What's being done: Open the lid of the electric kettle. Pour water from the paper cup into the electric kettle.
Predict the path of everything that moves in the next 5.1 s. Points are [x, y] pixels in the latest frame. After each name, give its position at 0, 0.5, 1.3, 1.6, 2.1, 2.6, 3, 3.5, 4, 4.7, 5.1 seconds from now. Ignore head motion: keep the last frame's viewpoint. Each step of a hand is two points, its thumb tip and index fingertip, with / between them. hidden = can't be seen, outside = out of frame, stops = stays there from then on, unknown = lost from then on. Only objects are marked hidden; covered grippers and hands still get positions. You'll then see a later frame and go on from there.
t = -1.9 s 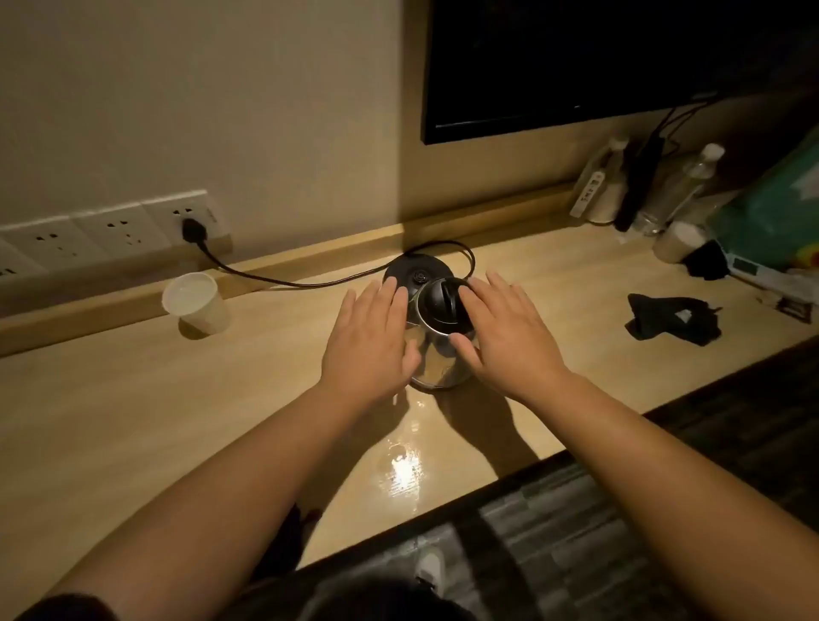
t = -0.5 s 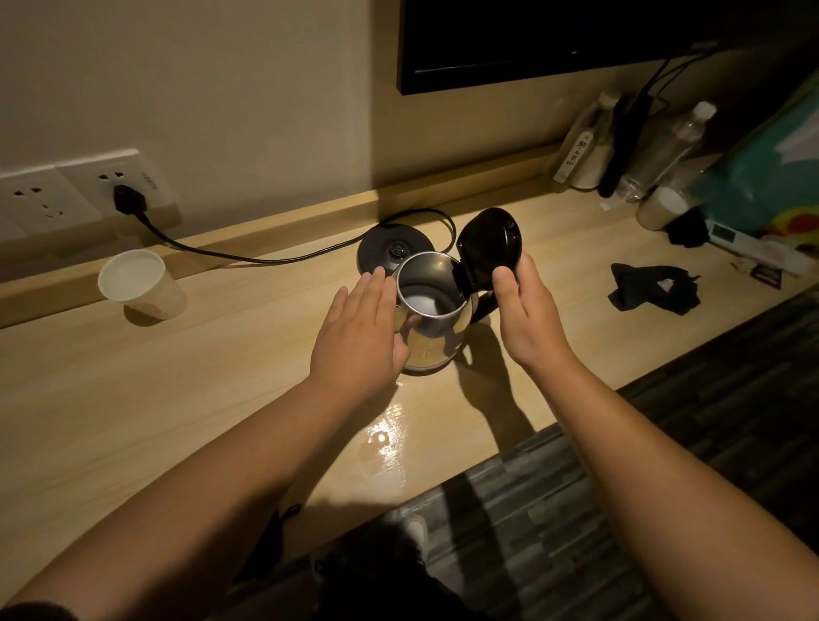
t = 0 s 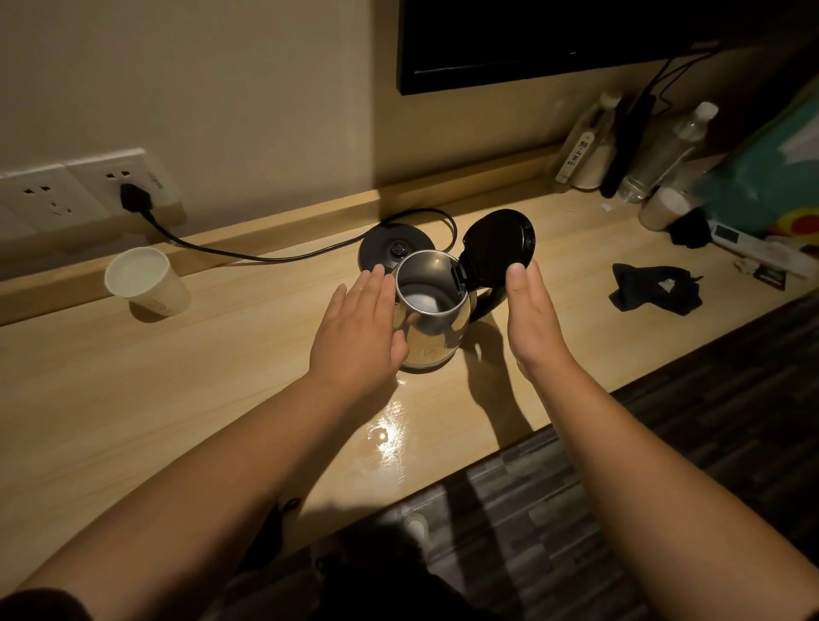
white paper cup: [147, 282] [147, 282] [147, 282] [147, 282] [142, 278] [166, 271] [286, 250] [375, 236] [389, 244] stops
left hand: [402, 322]/[390, 267] [391, 329]/[370, 277] [252, 403]/[238, 363] [172, 353]/[135, 317] [178, 296]/[123, 274] [196, 287]/[150, 260] [301, 283]/[268, 222] [376, 271]/[376, 206] [381, 276]/[390, 212] [381, 277]/[396, 210] [383, 278]/[400, 213]
right hand: [514, 265]/[507, 249] [505, 282]/[517, 247] [329, 415]/[358, 373] [329, 413]/[359, 371] [330, 412]/[360, 371] [328, 410]/[357, 369] [329, 412]/[358, 373] stops

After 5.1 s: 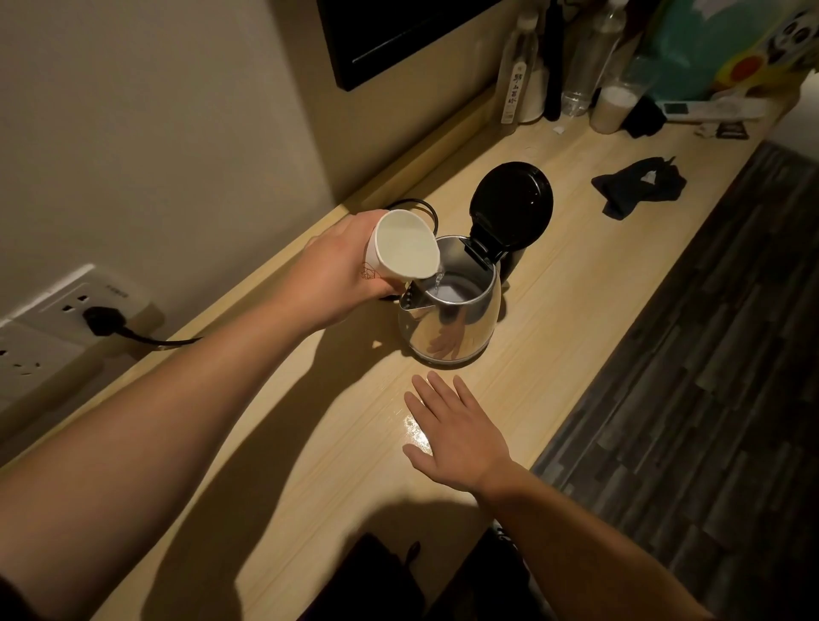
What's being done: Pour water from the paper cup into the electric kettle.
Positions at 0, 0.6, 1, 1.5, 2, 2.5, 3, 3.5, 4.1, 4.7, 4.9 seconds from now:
left hand: [406, 287]/[393, 215] [406, 287]/[395, 212] [406, 287]/[397, 212] [407, 287]/[402, 209] [406, 288]/[403, 209] [406, 288]/[405, 209] [404, 289]/[409, 211] [405, 288]/[410, 208] stops

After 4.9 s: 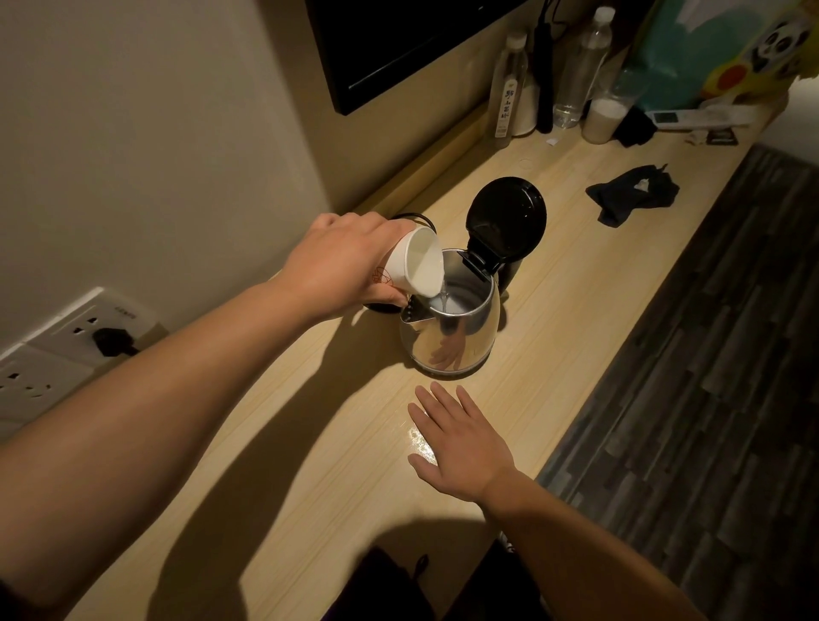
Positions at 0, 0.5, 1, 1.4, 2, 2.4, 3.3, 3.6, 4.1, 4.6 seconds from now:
left hand: [409, 301]/[414, 223] [410, 300]/[416, 224] [410, 300]/[417, 224] [411, 300]/[418, 225] [411, 299]/[420, 222] [410, 300]/[421, 222] [411, 300]/[426, 221] [413, 300]/[428, 221] [416, 298]/[430, 214] [419, 298]/[435, 214]

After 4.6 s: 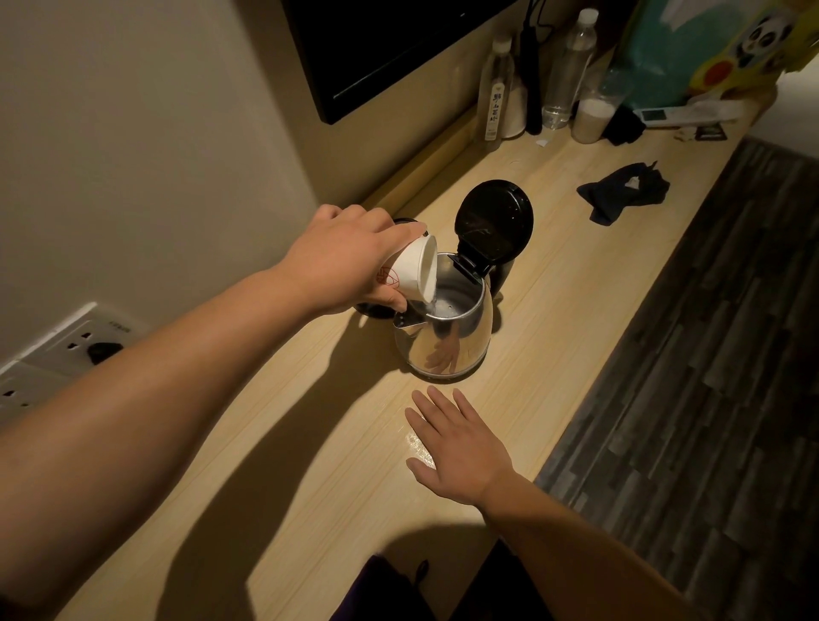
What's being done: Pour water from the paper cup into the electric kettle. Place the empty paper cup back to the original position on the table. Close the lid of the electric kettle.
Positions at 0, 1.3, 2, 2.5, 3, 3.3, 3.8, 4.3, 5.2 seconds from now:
white paper cup: [411, 269] [436, 278] [286, 422] [192, 462] [169, 405] [174, 403] [177, 410] stops
left hand: [410, 303]/[423, 218] [431, 310]/[462, 229] [306, 436]/[249, 402] [214, 478]/[159, 458] [192, 424]/[144, 410] [194, 419]/[148, 407] [204, 501]/[168, 488] [334, 544]/[298, 506] [445, 358]/[403, 324]
right hand: [408, 455]/[411, 410] [410, 457]/[412, 413] [337, 463]/[331, 373] [221, 492]/[186, 426] [185, 437]/[169, 383] [188, 436]/[190, 379] [247, 436]/[242, 402] [421, 488]/[410, 454] [555, 243]/[532, 232]

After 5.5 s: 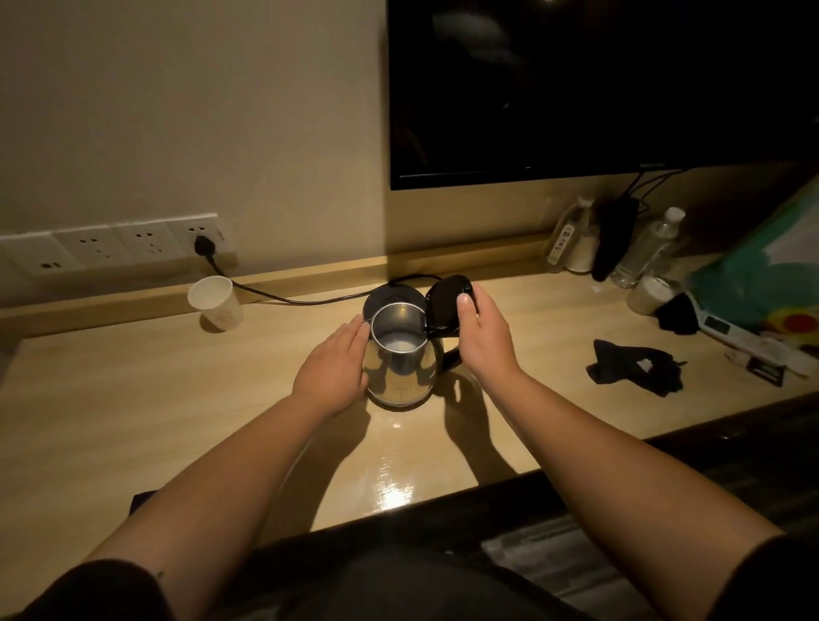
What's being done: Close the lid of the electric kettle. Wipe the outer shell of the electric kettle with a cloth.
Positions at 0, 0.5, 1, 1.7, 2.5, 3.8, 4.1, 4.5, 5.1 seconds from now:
steel electric kettle with black lid: [403, 353] [397, 358] [398, 357] [393, 357] [391, 357] [381, 357] [381, 357] [381, 357] [399, 349]
purple cloth: [142, 501] [142, 501] [142, 501] [142, 501] [142, 501] [142, 501] [169, 515] [190, 500] [219, 478]
left hand: [366, 366]/[366, 316] [369, 380]/[363, 324] [370, 380]/[363, 324] [368, 380]/[362, 323] [359, 378]/[358, 330] [204, 540]/[210, 492] [202, 544]/[206, 505] [207, 532]/[205, 499] [230, 515]/[224, 481]
right hand: [463, 292]/[465, 282] [386, 316]/[393, 286] [377, 343]/[381, 317] [384, 346]/[386, 321] [380, 344]/[377, 314] [280, 518]/[303, 462] [277, 544]/[303, 486] [414, 369]/[441, 362] [384, 294]/[399, 280]

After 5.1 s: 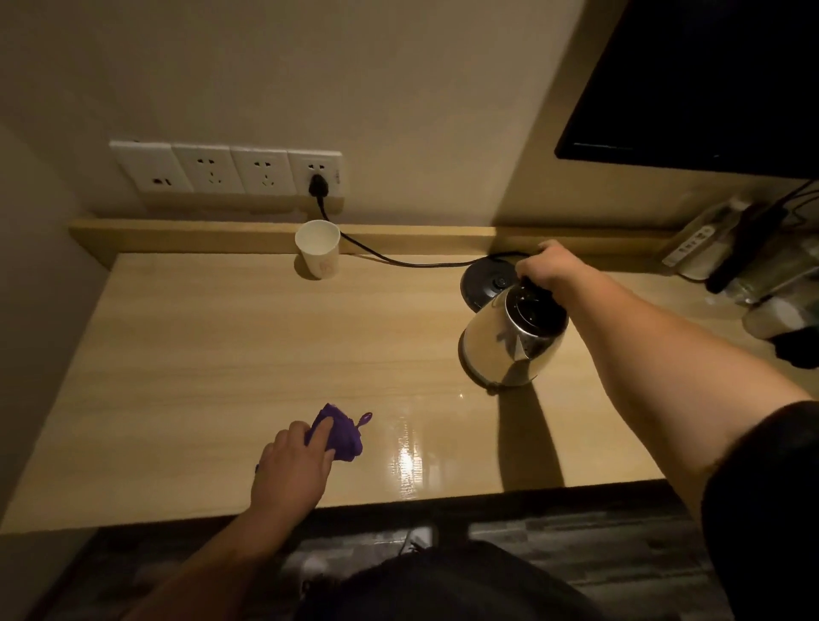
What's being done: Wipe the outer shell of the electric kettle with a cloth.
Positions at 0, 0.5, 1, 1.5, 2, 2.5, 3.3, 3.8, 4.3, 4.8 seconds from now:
steel electric kettle with black lid: [514, 333] [500, 342] [510, 333] [501, 335] [486, 338] [491, 335] [484, 338] stops
purple cloth: [330, 434] [437, 369] [492, 311] [493, 283] [419, 299] [490, 291] [488, 305] [443, 297] [469, 308] [450, 298]
left hand: [327, 468]/[321, 434] [419, 377]/[416, 345] [475, 324]/[469, 295] [493, 299]/[483, 288] [410, 304]/[404, 308] [491, 314]/[484, 298] [482, 339]/[477, 316] [437, 321]/[430, 302] [464, 341]/[460, 317] [446, 326]/[442, 303]
right hand: [519, 273]/[533, 260] [484, 282]/[484, 249] [510, 281]/[508, 248] [510, 280]/[506, 251] [509, 278]/[507, 248] [508, 265]/[501, 247] [516, 268]/[514, 250] [523, 269]/[523, 253] [525, 277]/[523, 264] [530, 277]/[530, 265]

